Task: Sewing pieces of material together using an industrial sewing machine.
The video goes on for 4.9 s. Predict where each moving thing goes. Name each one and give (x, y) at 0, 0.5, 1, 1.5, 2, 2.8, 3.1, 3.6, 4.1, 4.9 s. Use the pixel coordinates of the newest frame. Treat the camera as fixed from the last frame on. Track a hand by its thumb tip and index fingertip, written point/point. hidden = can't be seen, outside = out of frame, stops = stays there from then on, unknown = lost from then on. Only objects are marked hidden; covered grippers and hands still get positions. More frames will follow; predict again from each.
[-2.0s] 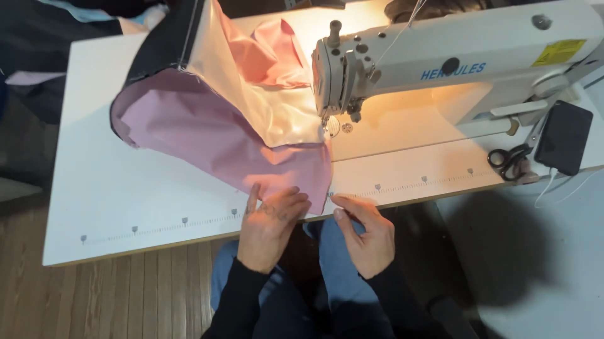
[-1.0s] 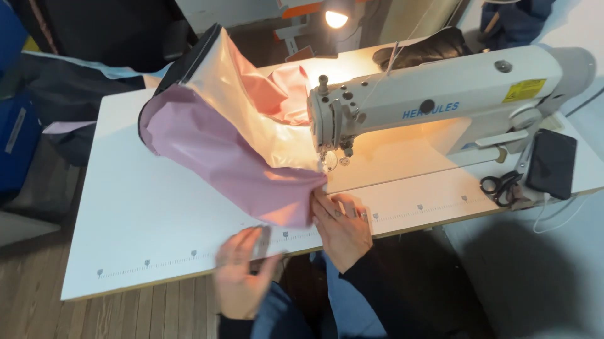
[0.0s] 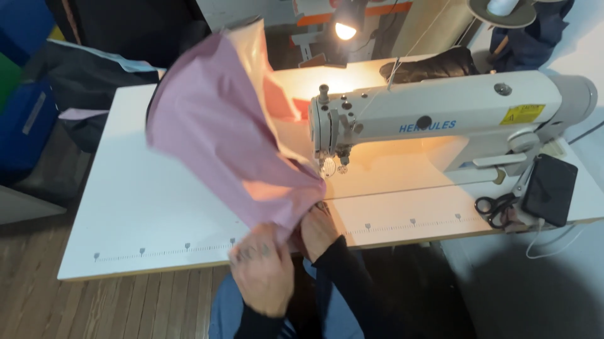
pink, white and black fabric piece: (236, 134) (236, 169) (242, 201) (169, 177) (220, 226) (206, 243) (220, 243) (206, 242) (217, 233) (206, 248)
left hand: (276, 237)/(267, 222) (272, 136)/(277, 129) (276, 151)/(269, 142) (282, 135)/(288, 123) (277, 131)/(274, 126) (290, 183)/(295, 165) (293, 190)/(296, 168) (314, 248)/(303, 257) (311, 219)/(298, 237) (315, 241)/(306, 251)
right hand: (294, 229)/(293, 210) (302, 245)/(301, 234) (308, 286)/(309, 272) unknown

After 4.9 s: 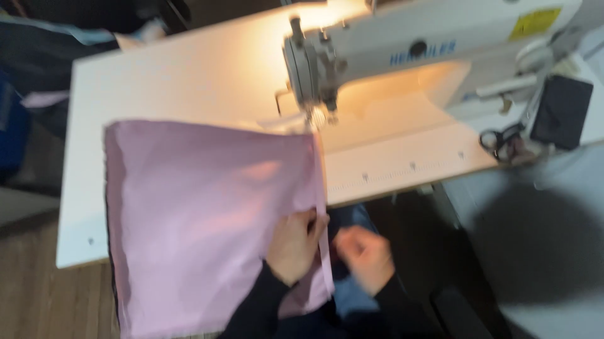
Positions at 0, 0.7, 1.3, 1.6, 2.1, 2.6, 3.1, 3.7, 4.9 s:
pink, white and black fabric piece: (215, 226) (236, 217) (238, 208) (234, 207) (230, 207) (232, 206) (234, 205) (233, 201) (235, 179)
left hand: (329, 216)/(320, 226) (314, 125)/(298, 114) (303, 107)/(300, 110) (314, 148)/(310, 141) (313, 143)/(313, 132) (312, 146)/(319, 137) (309, 146)/(313, 137) (310, 145)/(314, 138) (308, 109)/(311, 108)
right hand: (349, 227)/(341, 226) (329, 210)/(328, 221) (326, 219)/(331, 228) (330, 223)/(333, 230) (320, 222)/(330, 233) (330, 238)/(332, 243) (334, 246)/(333, 252) (332, 245)/(332, 251) (333, 206)/(334, 212)

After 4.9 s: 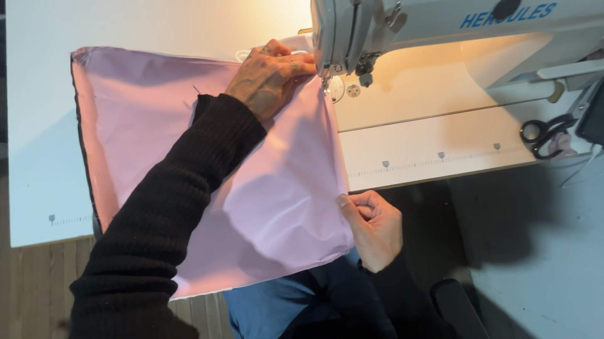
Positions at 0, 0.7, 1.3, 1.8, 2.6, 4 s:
pink, white and black fabric piece: (219, 169) (211, 162) (215, 166) (211, 169) (206, 162) (216, 151)
left hand: (311, 76)/(315, 73) (118, 207)/(76, 172) (7, 263)/(3, 239) (316, 136)/(347, 122) (316, 150)/(326, 135) (331, 149)/(325, 107)
right hand: (341, 200)/(341, 205) (349, 236)/(344, 225) (336, 239)/(335, 243) (335, 251)/(333, 252) (340, 262)/(334, 260) (354, 252)/(346, 248)

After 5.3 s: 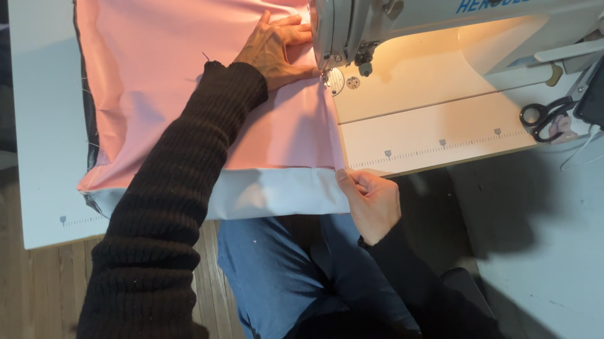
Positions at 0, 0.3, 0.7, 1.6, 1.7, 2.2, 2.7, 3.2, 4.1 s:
pink, white and black fabric piece: (208, 99) (203, 81) (205, 63) (188, 54) (194, 43) (211, 51) (219, 84) (210, 102) (207, 97)
left hand: (317, 74)/(320, 35) (316, 60)/(313, 20) (331, 129)/(331, 97) (243, 106)/(226, 104) (246, 107)/(227, 104) (290, 85)/(287, 88) (310, 123)/(325, 97) (305, 116)/(321, 97) (302, 132)/(329, 111)
right hand: (341, 173)/(339, 180) (342, 157)/(341, 169) (341, 136)/(342, 148) (345, 174)/(346, 162) (345, 166)/(348, 157) (348, 175)/(340, 169) (350, 189)/(349, 189) (339, 197)/(339, 195) (341, 190)/(346, 166)

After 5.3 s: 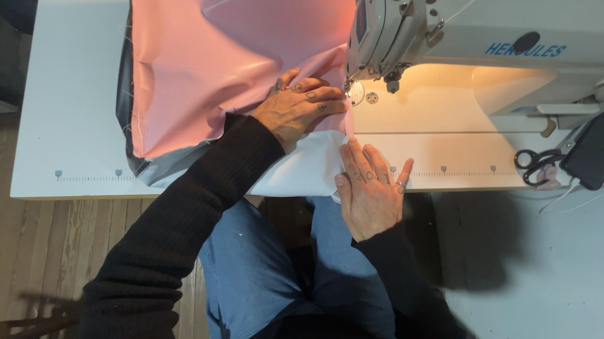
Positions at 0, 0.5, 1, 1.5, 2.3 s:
pink, white and black fabric piece: (236, 80) (239, 61) (235, 49) (235, 39) (239, 5)
left hand: (320, 122)/(343, 107) (325, 102)/(342, 88) (325, 79)/(338, 74) (326, 69)/(339, 63) (326, 52)/(338, 47)
right hand: (339, 179)/(346, 147) (341, 157)/(346, 127) (340, 142)/(344, 114) (342, 131)/(345, 106) (346, 123)/(347, 109)

